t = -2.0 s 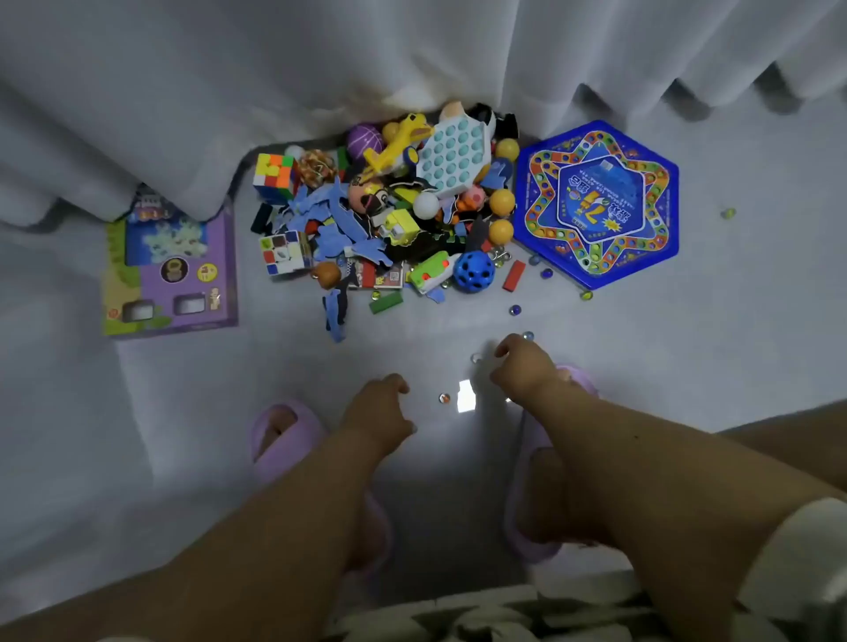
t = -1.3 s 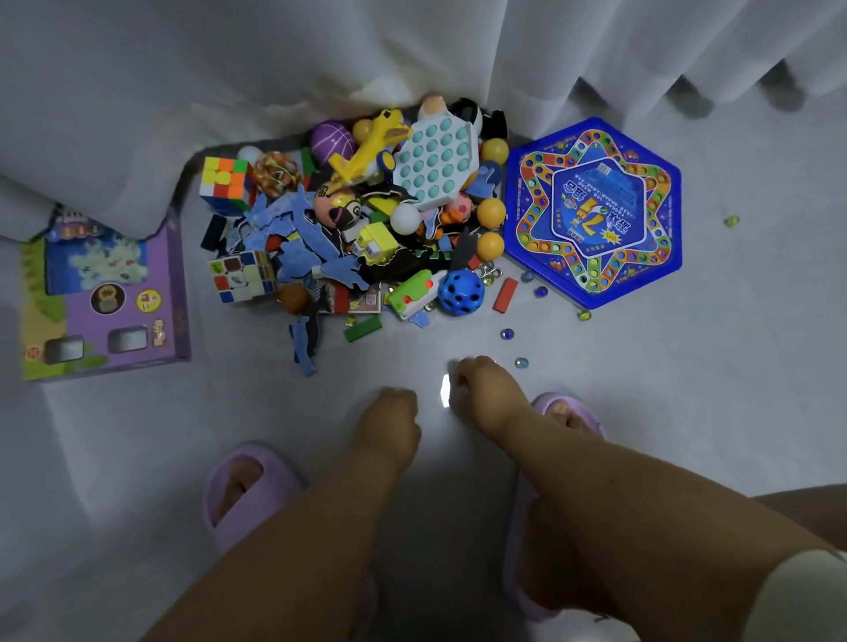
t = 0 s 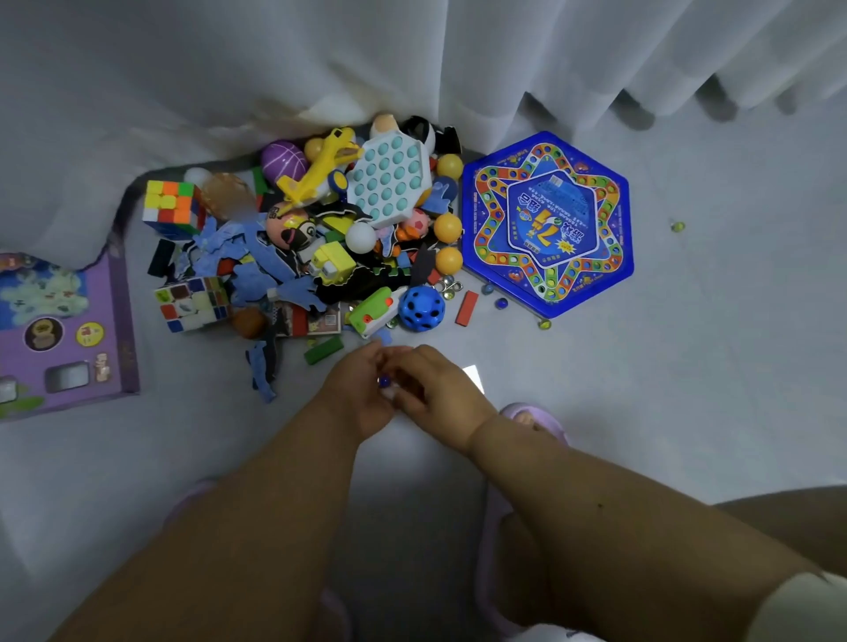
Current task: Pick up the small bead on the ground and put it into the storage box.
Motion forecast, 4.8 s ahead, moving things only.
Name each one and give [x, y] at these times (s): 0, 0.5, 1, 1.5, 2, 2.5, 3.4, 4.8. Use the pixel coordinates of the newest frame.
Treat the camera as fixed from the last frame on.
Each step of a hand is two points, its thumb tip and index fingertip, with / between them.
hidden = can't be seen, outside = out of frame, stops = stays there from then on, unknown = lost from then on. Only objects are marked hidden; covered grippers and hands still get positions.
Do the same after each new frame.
handful of glass marbles: [385, 383] [407, 384] [399, 385] [390, 372] [412, 340] [519, 242] [544, 260] [58, 275]
left hand: [382, 338]/[416, 349] [416, 345]/[427, 358] [407, 345]/[416, 357] [397, 331]/[407, 342] [429, 304]/[445, 309] [539, 198]/[575, 202] [578, 197]/[609, 215] outside
right hand: [386, 388]/[379, 367] [541, 318]/[547, 316] [490, 289]/[491, 266] [476, 300]/[476, 277] [475, 282]/[470, 273] [584, 210]/[554, 204] [666, 256]/[662, 241] [152, 245]/[195, 260]

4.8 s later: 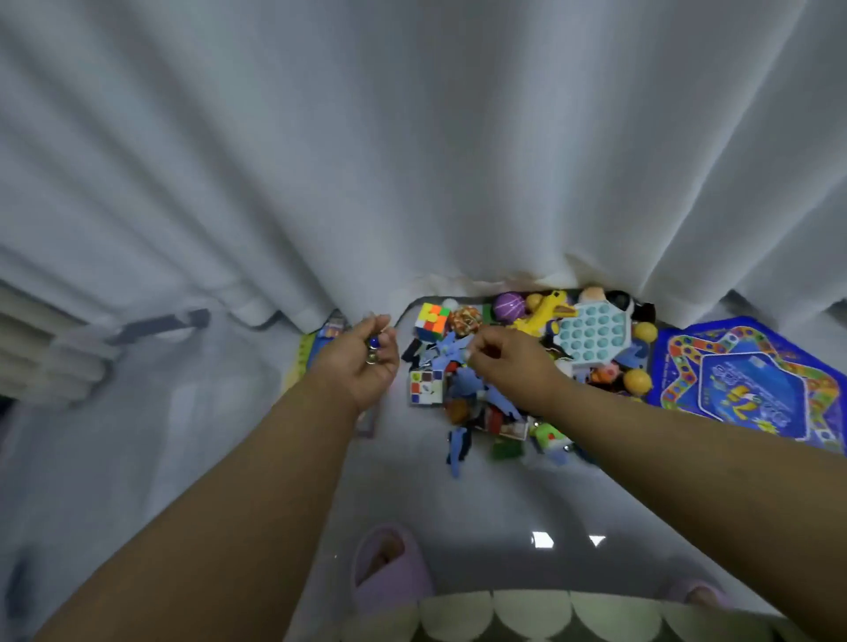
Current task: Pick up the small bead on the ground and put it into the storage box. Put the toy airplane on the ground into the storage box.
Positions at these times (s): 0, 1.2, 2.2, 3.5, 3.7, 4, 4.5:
handful of glass marbles: [373, 349] [275, 441] [220, 404] stops
boxy yellow toy: [530, 383] [530, 383] [530, 383] [506, 372] [504, 371] [497, 365] [497, 349]
small white ball: [560, 370] [560, 370] [560, 370] [526, 375] [522, 376] [526, 353] hidden
round-headed doll figure: [504, 351] [504, 351] [504, 351] hidden hidden [505, 339] [487, 331]
left hand: [377, 319]/[390, 323] [251, 441]/[267, 445] [409, 389]/[415, 393] [500, 351]/[528, 358] [497, 353]/[521, 353] [510, 352]/[517, 347] [511, 339]/[505, 335]
right hand: [467, 353]/[483, 366] [266, 432]/[264, 426] [523, 399]/[517, 409] [500, 393]/[519, 361] [504, 388]/[510, 353] [526, 352]/[517, 342] [518, 318]/[532, 333]

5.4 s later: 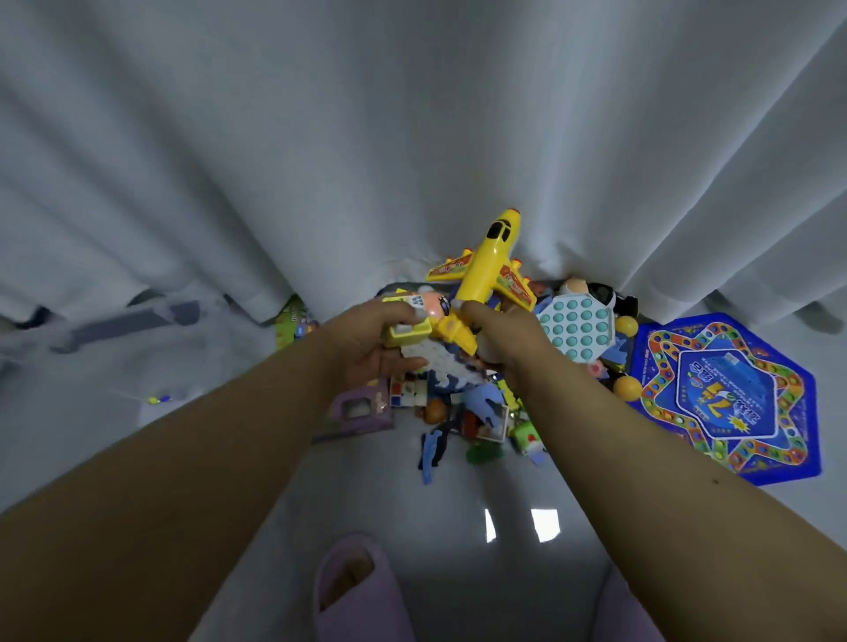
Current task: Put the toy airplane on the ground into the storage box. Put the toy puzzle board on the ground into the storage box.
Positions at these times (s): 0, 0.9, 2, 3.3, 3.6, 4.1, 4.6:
yellow toy airplane: [483, 274] hidden [196, 445] stops
white and teal pop-it board: [576, 327] [576, 327] [572, 329] [509, 332] [498, 323] [478, 317] [481, 312]
white-edged puzzle cube: [409, 392] [409, 392] hidden [447, 357] [442, 361] [445, 371] [456, 366]
boxy yellow toy: [408, 322] [135, 512] stops
round-headed doll figure: [431, 306] [143, 630] stops
left hand: [427, 316]/[429, 312] [32, 452]/[52, 477] [434, 398]/[425, 356] [477, 356]/[418, 337] [469, 353]/[426, 337] [459, 352]/[460, 342] [457, 336]/[470, 336]
right hand: [453, 306]/[469, 309] [83, 493]/[167, 432] [582, 336]/[629, 324] [512, 336]/[519, 327] [494, 325]/[506, 326] [476, 320]/[473, 330] [479, 318]/[470, 329]

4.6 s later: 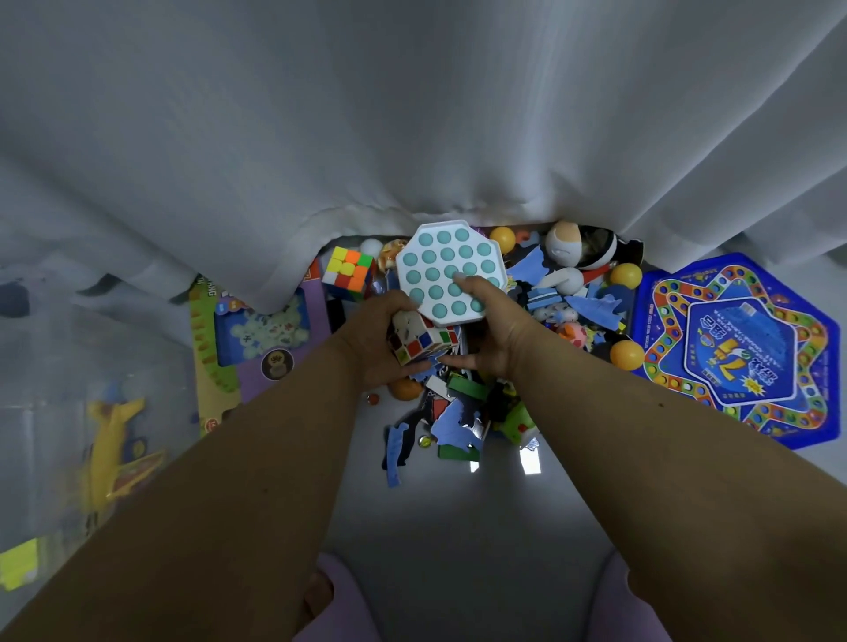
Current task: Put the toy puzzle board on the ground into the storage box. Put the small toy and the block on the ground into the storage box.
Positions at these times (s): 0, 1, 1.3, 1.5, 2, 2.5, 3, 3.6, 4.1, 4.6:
white and teal pop-it board: [451, 271] [450, 224] [466, 235] [472, 231] [407, 192] outside [1, 461] hidden hidden [136, 409]
white-edged puzzle cube: [423, 339] [402, 316] [409, 324] [416, 320] [358, 300] outside [137, 531] stops
left hand: [421, 306]/[437, 305] [419, 251]/[428, 272] [432, 266]/[441, 288] [438, 262]/[446, 282] [344, 236]/[367, 262] outside outside outside [409, 356]/[383, 383] [439, 378]/[438, 401]
right hand: [448, 282]/[438, 294] [452, 255]/[440, 257] [466, 270]/[453, 268] [472, 266]/[459, 266] [392, 241]/[382, 243] outside outside [164, 383]/[154, 427] [570, 329]/[549, 359] [542, 426]/[554, 423]

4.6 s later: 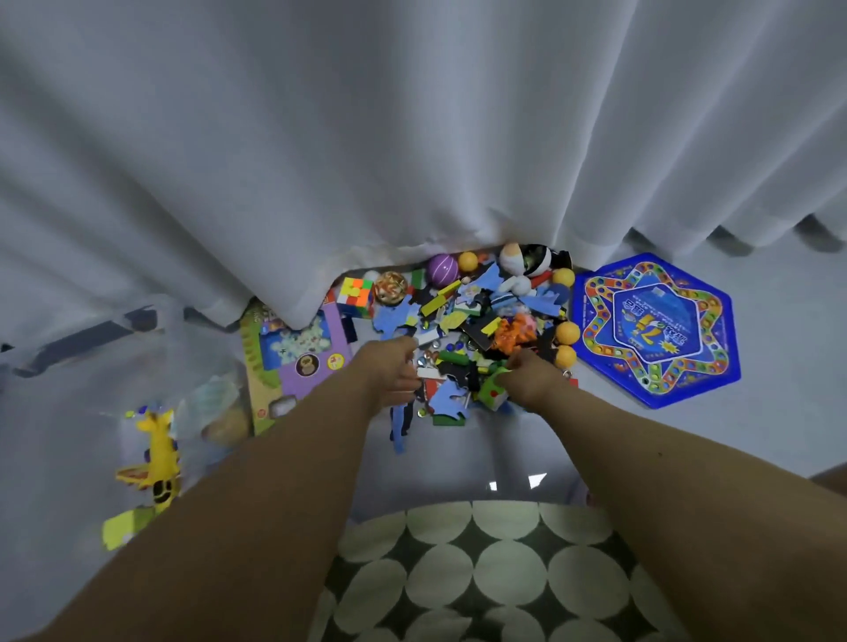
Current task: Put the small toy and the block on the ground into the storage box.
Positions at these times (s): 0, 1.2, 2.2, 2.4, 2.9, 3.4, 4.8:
green and white toy with red dots: [494, 389] [390, 412] [389, 432] hidden hidden hidden [397, 379]
small red and white card box: [447, 400] hidden hidden [435, 397] [439, 401] [439, 389] [442, 359]
small brown ball: [403, 374] [403, 374] [403, 374] [403, 374] [407, 375] [403, 374] [393, 329]
left hand: [418, 340]/[419, 358] [395, 374]/[403, 374] [394, 388]/[398, 383] [394, 389]/[394, 366] [400, 382]/[404, 366] [410, 376]/[404, 369] [407, 331]/[415, 327]
right hand: [497, 376]/[506, 375] [441, 372]/[445, 358] [425, 375]/[431, 368] [424, 411]/[432, 357] [439, 398]/[432, 357] [426, 397]/[439, 349] [427, 365]/[421, 339]

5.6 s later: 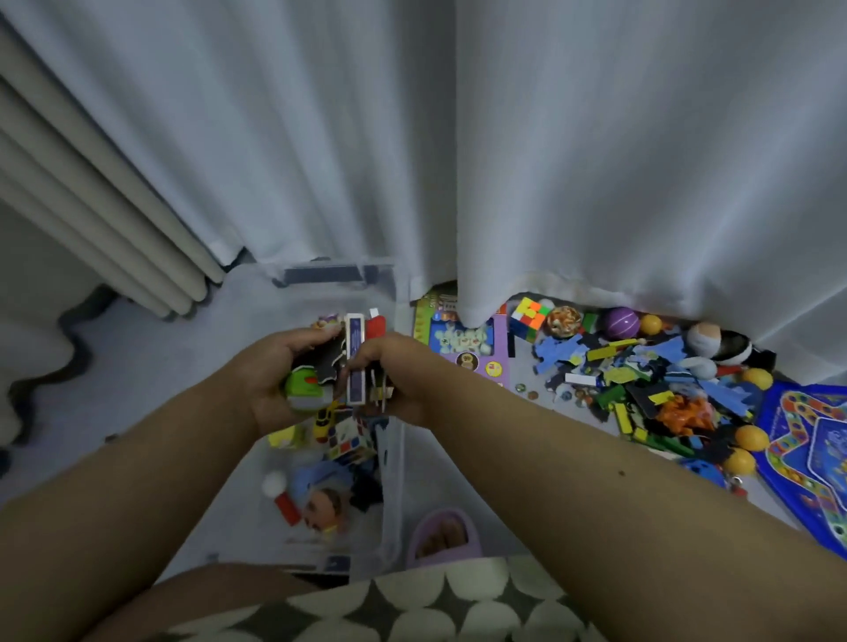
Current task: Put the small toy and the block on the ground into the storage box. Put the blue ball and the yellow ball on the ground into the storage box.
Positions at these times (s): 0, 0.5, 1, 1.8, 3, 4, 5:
green and white toy with red dots: [307, 388] [335, 410] hidden hidden hidden hidden hidden
small red and white card box: [355, 359] [353, 409] stops
blue ball with holes: [704, 473] [704, 473] [704, 473] [704, 473] [668, 457] [648, 447] [608, 451]
left hand: [341, 336]/[355, 339] [302, 352]/[307, 375] [458, 271]/[466, 287] [656, 395]/[643, 422] [654, 424]/[661, 450] [639, 429]/[649, 439] [604, 435]/[610, 443]
right hand: [352, 370]/[347, 362] [363, 334]/[358, 363] [578, 326]/[570, 334] [749, 444]/[764, 471] [647, 453]/[661, 447] [758, 458]/[772, 457] [671, 460]/[664, 461]

